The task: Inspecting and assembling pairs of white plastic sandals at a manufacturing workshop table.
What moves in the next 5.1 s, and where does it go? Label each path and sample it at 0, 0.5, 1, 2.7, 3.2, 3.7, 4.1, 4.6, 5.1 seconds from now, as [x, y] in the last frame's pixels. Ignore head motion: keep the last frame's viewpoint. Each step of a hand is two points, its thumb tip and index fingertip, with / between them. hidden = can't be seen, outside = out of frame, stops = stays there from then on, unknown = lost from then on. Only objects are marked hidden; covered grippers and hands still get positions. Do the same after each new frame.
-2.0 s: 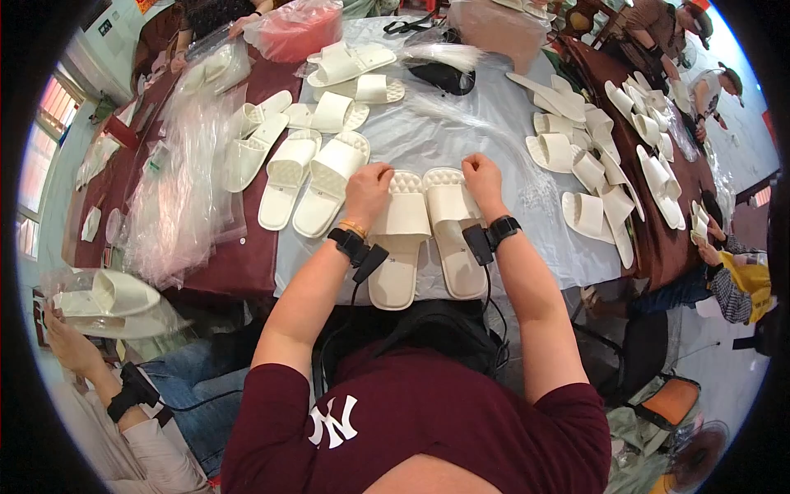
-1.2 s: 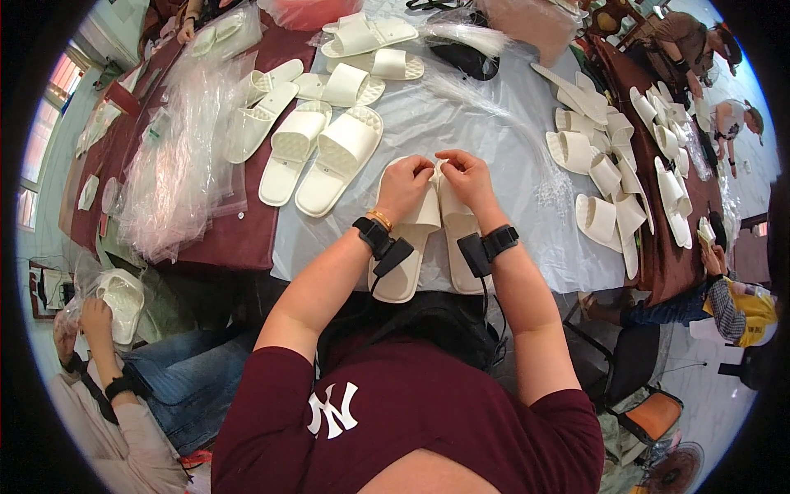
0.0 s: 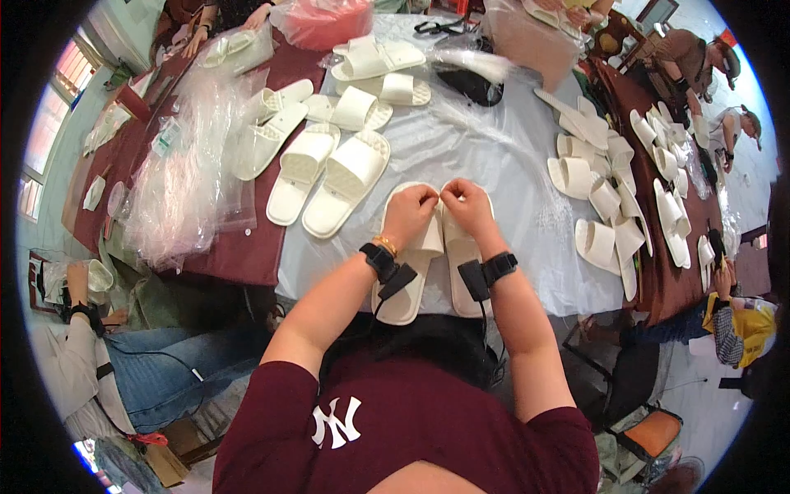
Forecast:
white plastic sandal: [407, 257] [407, 257] [398, 258] [306, 193] [306, 193] [306, 193] [306, 193] [306, 193] hidden
white plastic sandal: [465, 252] [465, 252] [456, 253] [325, 135] [325, 135] [325, 135] [325, 135] [325, 135] hidden
white plastic sandal: [601, 247] [601, 247] [601, 247] [397, 233] [402, 239] [405, 236] stops
white plastic sandal: [628, 254] [628, 254] [628, 254] [628, 254] [449, 229] [457, 235] stops
bundle of clear plastic ties: [506, 142] [506, 142] [506, 142] [506, 142] [506, 142] [506, 142] [506, 142] [536, 163] [520, 177]
thin clear plastic tie: [441, 195] [437, 202] [406, 179] hidden hidden hidden hidden hidden hidden
left hand: [434, 199]/[433, 195] [434, 205]/[432, 204] [403, 168]/[406, 169] [374, 210]/[392, 213] [390, 241]/[386, 223] [394, 237]/[383, 212] [391, 235]/[381, 211] [399, 238]/[399, 219] [483, 263]/[492, 251]
right hand: [445, 194]/[447, 194] [439, 204]/[442, 203] [509, 201]/[504, 197] [459, 262]/[456, 237] [470, 234]/[477, 221] [475, 232]/[482, 227] [531, 229]/[540, 226] [535, 226]/[540, 232] [505, 249]/[506, 254]

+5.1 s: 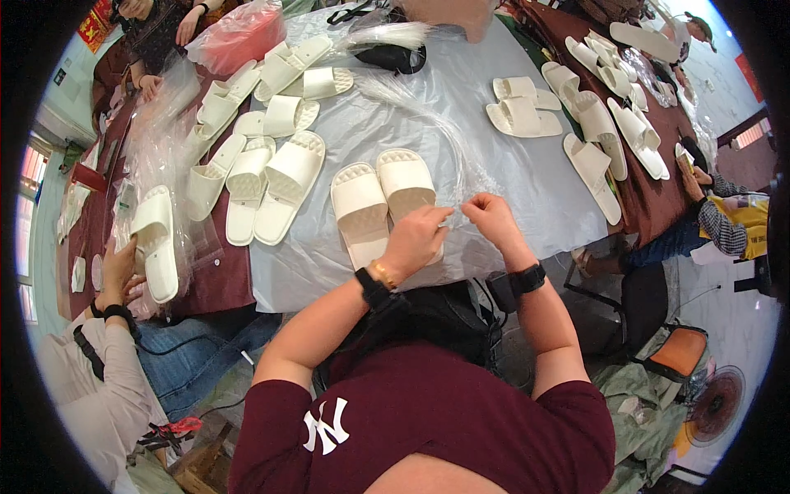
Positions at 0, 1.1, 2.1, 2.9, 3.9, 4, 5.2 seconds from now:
bundle of clear plastic ties: [447, 128] [433, 117] [443, 116] stops
thin clear plastic tie: [457, 207] [470, 220] [372, 238] [351, 200] [364, 198] [367, 202] [365, 206]
left hand: [442, 226]/[448, 212] [461, 256]/[459, 252] [361, 223]/[363, 224] [340, 182]/[335, 179] [371, 176]/[361, 184] [371, 177]/[361, 186] [332, 153]/[335, 158]
right hand: [465, 206]/[468, 211] [473, 147]/[472, 143] [388, 246]/[381, 247] [365, 219]/[361, 225] [360, 216]/[358, 223] [362, 216]/[358, 221] [406, 252]/[403, 248]

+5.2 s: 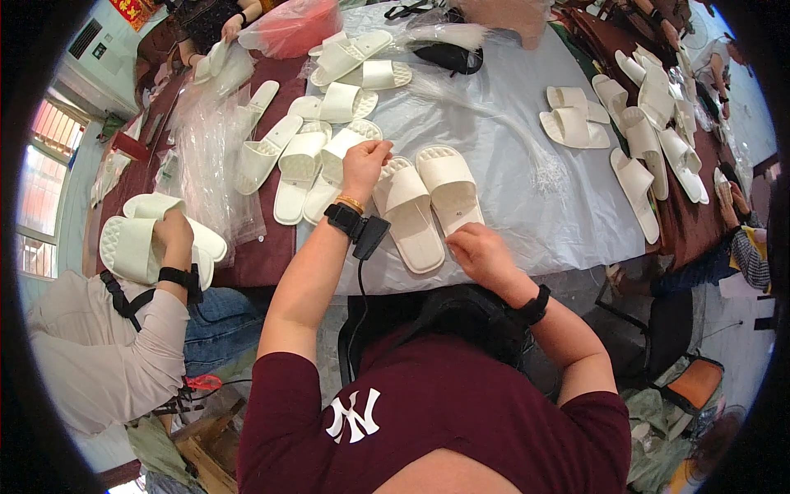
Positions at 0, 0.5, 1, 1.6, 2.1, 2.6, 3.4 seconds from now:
thin clear plastic tie: [417, 198] [435, 181] [443, 177] [452, 167] [438, 165] stops
left hand: [387, 144]/[389, 149] [426, 145]/[424, 152] [447, 158]/[445, 165] [439, 163]/[440, 169] [434, 168]/[434, 171] stops
right hand: [453, 246]/[450, 242] [447, 222]/[443, 219] [445, 215]/[440, 209] [466, 175]/[463, 167] [445, 166]/[439, 167] stops

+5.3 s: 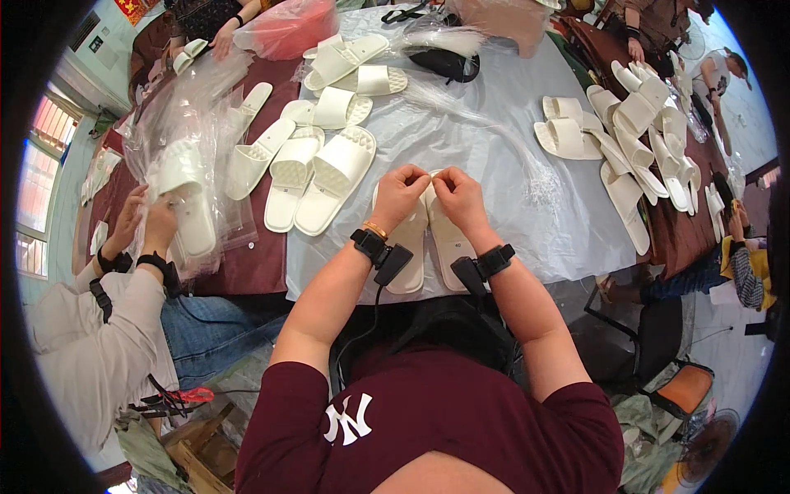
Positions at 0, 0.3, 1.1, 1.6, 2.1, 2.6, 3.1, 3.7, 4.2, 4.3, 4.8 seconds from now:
white plastic sandal: [402, 237] [402, 237] [402, 237] [402, 237] [402, 237] [402, 237] [397, 227] [355, 174] [300, 118] stops
white plastic sandal: [452, 236] [452, 236] [452, 236] [452, 236] [452, 236] [452, 236] [452, 236] [394, 211] [335, 116] stops
left hand: [427, 177]/[425, 180] [427, 175]/[426, 177] [432, 182]/[431, 184] [431, 184]/[431, 185] [431, 183]/[430, 183] [432, 174]/[430, 172] [426, 227]/[412, 220] [380, 191]/[375, 193] [371, 189]/[360, 164] [390, 206]/[380, 184] [398, 222]/[393, 205]
right hand: [438, 178]/[438, 180] [438, 175]/[439, 177] [441, 183]/[439, 173] [442, 183]/[439, 175] [441, 182]/[440, 175] [443, 170]/[445, 159] [492, 181]/[490, 174] [490, 195]/[483, 191] [490, 191]/[483, 187] [516, 191]/[509, 187] [618, 202]/[620, 197]

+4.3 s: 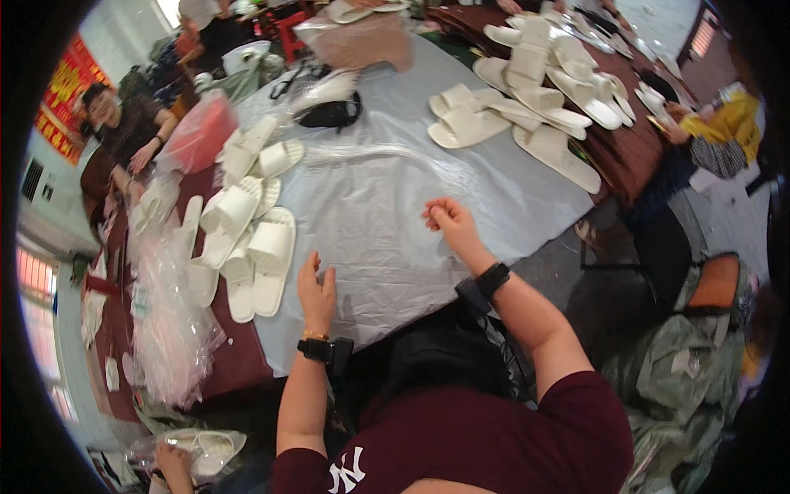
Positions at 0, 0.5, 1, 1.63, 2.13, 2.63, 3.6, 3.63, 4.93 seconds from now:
white plastic sandal: [516, 116] [516, 116] [569, 97] [338, 278] [358, 283] [353, 282] [336, 286] stops
white plastic sandal: [555, 157] [555, 157] [546, 141] [374, 246] [411, 214] [394, 232] [379, 264] stops
bundle of clear plastic ties: [395, 153] [395, 153] [395, 153] [395, 153] [395, 153] [395, 153] [396, 159] [396, 158] [357, 187]
left hand: [330, 270]/[316, 254] [344, 281]/[334, 268] [347, 280]/[338, 270] [303, 277]/[312, 263] [349, 282]/[314, 266] [333, 277]/[313, 256] [336, 285]/[313, 265] [337, 286]/[315, 266] [421, 227]/[425, 236]
right hand: [439, 206]/[432, 205] [556, 163]/[557, 157] [587, 109]/[588, 99] [370, 272]/[352, 262] [418, 233]/[421, 208] [415, 220]/[421, 200] [450, 183]/[451, 175] [452, 180]/[454, 173] [427, 209]/[416, 195]

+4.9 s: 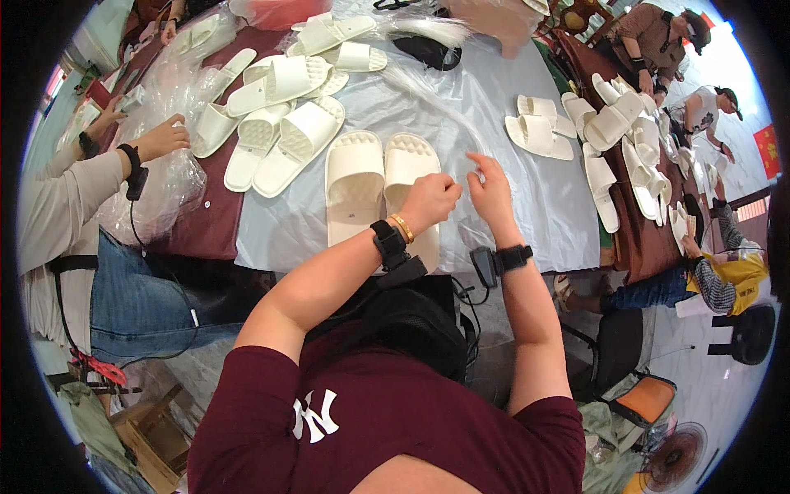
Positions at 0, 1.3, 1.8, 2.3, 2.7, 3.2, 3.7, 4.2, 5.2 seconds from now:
thin clear plastic tie: [463, 185] [392, 238] [387, 240] [375, 239] [371, 194] [369, 174] [388, 171] [386, 164] [377, 144]
left hand: [459, 189]/[455, 199] [371, 241]/[372, 239] [347, 227]/[358, 222] [345, 224]/[353, 213] [328, 193]/[336, 176] [337, 143]/[325, 148] [331, 143]/[326, 144] [329, 147]/[325, 147] [369, 138]/[369, 141]
right hand: [469, 177]/[467, 160] [421, 241]/[418, 237] [414, 264]/[417, 262] [398, 271]/[405, 273] [402, 215]/[409, 219] [397, 206]/[398, 201] [441, 159]/[441, 156] [437, 145]/[438, 140] [387, 150]/[386, 146]

